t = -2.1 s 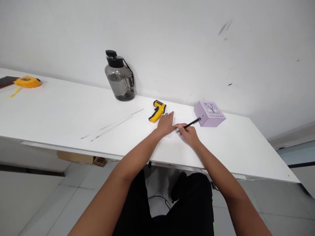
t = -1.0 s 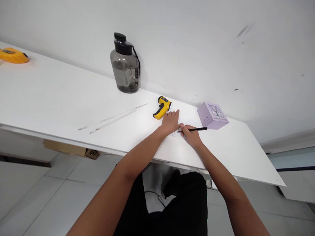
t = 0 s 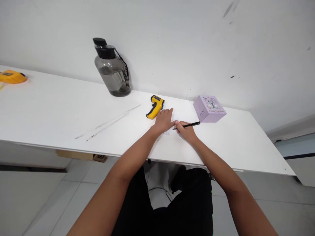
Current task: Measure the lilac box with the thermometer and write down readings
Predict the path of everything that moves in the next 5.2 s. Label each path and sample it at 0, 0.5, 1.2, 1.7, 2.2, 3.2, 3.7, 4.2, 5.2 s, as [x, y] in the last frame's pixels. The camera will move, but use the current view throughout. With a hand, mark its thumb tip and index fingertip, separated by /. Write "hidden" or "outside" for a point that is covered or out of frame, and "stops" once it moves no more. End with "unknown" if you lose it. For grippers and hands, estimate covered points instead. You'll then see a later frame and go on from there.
black pen: [188, 125] [190, 123] [204, 133] [200, 156] [197, 156] [201, 163] [199, 162] [196, 158] [195, 155]
left hand: [176, 121]/[172, 109] [176, 121]/[172, 112] [169, 137]/[165, 127] [166, 143]/[166, 132] stops
right hand: [176, 122]/[176, 130] [177, 122]/[178, 131] [184, 123]/[180, 127] [179, 135]/[175, 142] [178, 137]/[176, 145] [180, 136]/[178, 140] [179, 137]/[177, 138] [179, 137]/[177, 133] [179, 136]/[178, 133]

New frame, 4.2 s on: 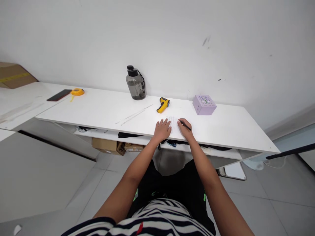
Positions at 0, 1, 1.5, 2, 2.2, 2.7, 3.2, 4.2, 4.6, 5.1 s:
black pen: [186, 125] [185, 124] [180, 121] [177, 118] [176, 117] [177, 116] [177, 116] [177, 116] hidden hidden
yellow infrared thermometer: [163, 104] [163, 104] [163, 104] [163, 104] [163, 104] [163, 104] [163, 103] [184, 99] [181, 102] [184, 104]
lilac box: [204, 105] [204, 105] [204, 105] [204, 105] [204, 105] [204, 105] [205, 104] [202, 98] [199, 100] [196, 99]
left hand: [170, 127]/[170, 121] [171, 127]/[170, 122] [172, 127]/[170, 121] [171, 127]/[168, 121] [172, 128]/[168, 121] [171, 129]/[166, 119] [165, 107]/[160, 103] [182, 102]/[184, 102] [180, 104]/[183, 104] [184, 106]/[185, 106]
right hand: [179, 122]/[178, 120] [179, 121]/[178, 120] [180, 119]/[181, 115] [179, 118]/[180, 112] [180, 117]/[179, 112] [196, 110]/[214, 105] [201, 107]/[217, 106] [208, 104]/[200, 104] [204, 104]/[198, 104] [201, 104]/[196, 103]

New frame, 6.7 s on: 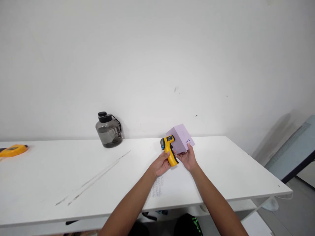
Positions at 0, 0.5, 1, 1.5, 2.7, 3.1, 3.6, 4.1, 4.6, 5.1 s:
yellow infrared thermometer: [169, 149] [169, 149] [169, 149] [170, 149] [170, 148] [170, 148] [170, 148] [169, 149] [166, 146] [139, 149]
lilac box: [181, 139] [180, 139] [180, 138] [180, 138] [180, 138] [180, 138] [181, 138] [181, 138] [185, 137] [193, 138]
left hand: [170, 152]/[172, 149] [170, 152]/[172, 150] [171, 152]/[172, 149] [171, 153]/[173, 150] [172, 152]/[173, 149] [173, 152]/[173, 149] [173, 152]/[173, 150] [172, 152]/[172, 149] [164, 146]/[169, 147] [145, 155]/[141, 153]
right hand: [187, 143]/[181, 143] [187, 143]/[181, 143] [187, 143]/[181, 143] [187, 143]/[181, 143] [188, 143]/[182, 143] [188, 143]/[181, 143] [188, 143]/[182, 143] [189, 143]/[182, 143] [192, 143]/[190, 142] [190, 145]/[207, 143]

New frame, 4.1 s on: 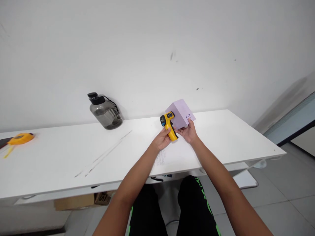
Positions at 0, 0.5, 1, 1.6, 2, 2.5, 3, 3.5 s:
black pen: hidden hidden [163, 141] [163, 141] [163, 141] [168, 144] [167, 137] [174, 157]
yellow infrared thermometer: [168, 125] [165, 123] [139, 128] [143, 133] [142, 134] stops
lilac box: [181, 114] [184, 113] [192, 114] [193, 117] stops
left hand: [172, 128]/[171, 125] [163, 123]/[168, 124] [145, 133]/[141, 131] [147, 137]/[141, 132] [147, 138]/[146, 134] [157, 148]/[157, 143] stops
right hand: [188, 118]/[181, 119] [192, 118]/[189, 117] [189, 120]/[207, 117] [186, 125]/[202, 117] [182, 127]/[186, 117] [172, 140]/[166, 138] [172, 138]/[170, 137] [167, 147]/[170, 150]

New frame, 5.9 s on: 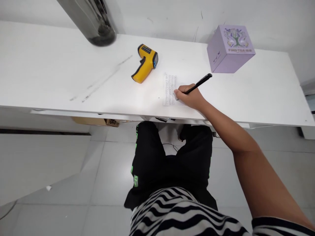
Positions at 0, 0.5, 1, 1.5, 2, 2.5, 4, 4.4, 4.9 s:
black pen: [196, 86] [200, 83] [195, 87] [195, 86] [196, 85] [195, 85] [191, 87] [188, 85] [182, 85]
right hand: [175, 89]/[184, 96] [174, 89]/[184, 96] [175, 89]/[184, 96] [175, 89]/[184, 96] [177, 87]/[186, 94] [177, 88]/[187, 94] [187, 74]/[185, 70] [196, 76]/[191, 69] [192, 80]/[189, 71]

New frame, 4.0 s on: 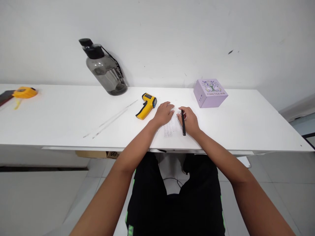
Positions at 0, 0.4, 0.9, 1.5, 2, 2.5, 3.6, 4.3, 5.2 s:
black pen: [183, 123] [182, 121] [177, 120] [174, 121] stops
yellow infrared thermometer: [147, 106] [147, 106] [147, 106] [147, 101] [148, 104] [151, 98] [169, 102] [170, 104] [169, 102]
lilac box: [210, 93] [210, 93] [210, 93] [208, 93] [208, 92] [213, 82] [191, 87] [187, 89] [186, 89]
left hand: [173, 111]/[174, 107] [172, 111]/[173, 106] [173, 111]/[173, 100] [152, 101]/[140, 100] [156, 110]/[146, 107] [158, 101]/[151, 104] [167, 96]/[174, 100] [169, 97]/[176, 102] [168, 99]/[173, 100]
right hand: [179, 114]/[178, 110] [187, 114]/[182, 109] [184, 116]/[182, 110] [206, 93]/[226, 90] [200, 98]/[220, 92] [221, 89]/[218, 90] [202, 93]/[193, 93] [199, 94]/[190, 96] [196, 95]/[188, 96]

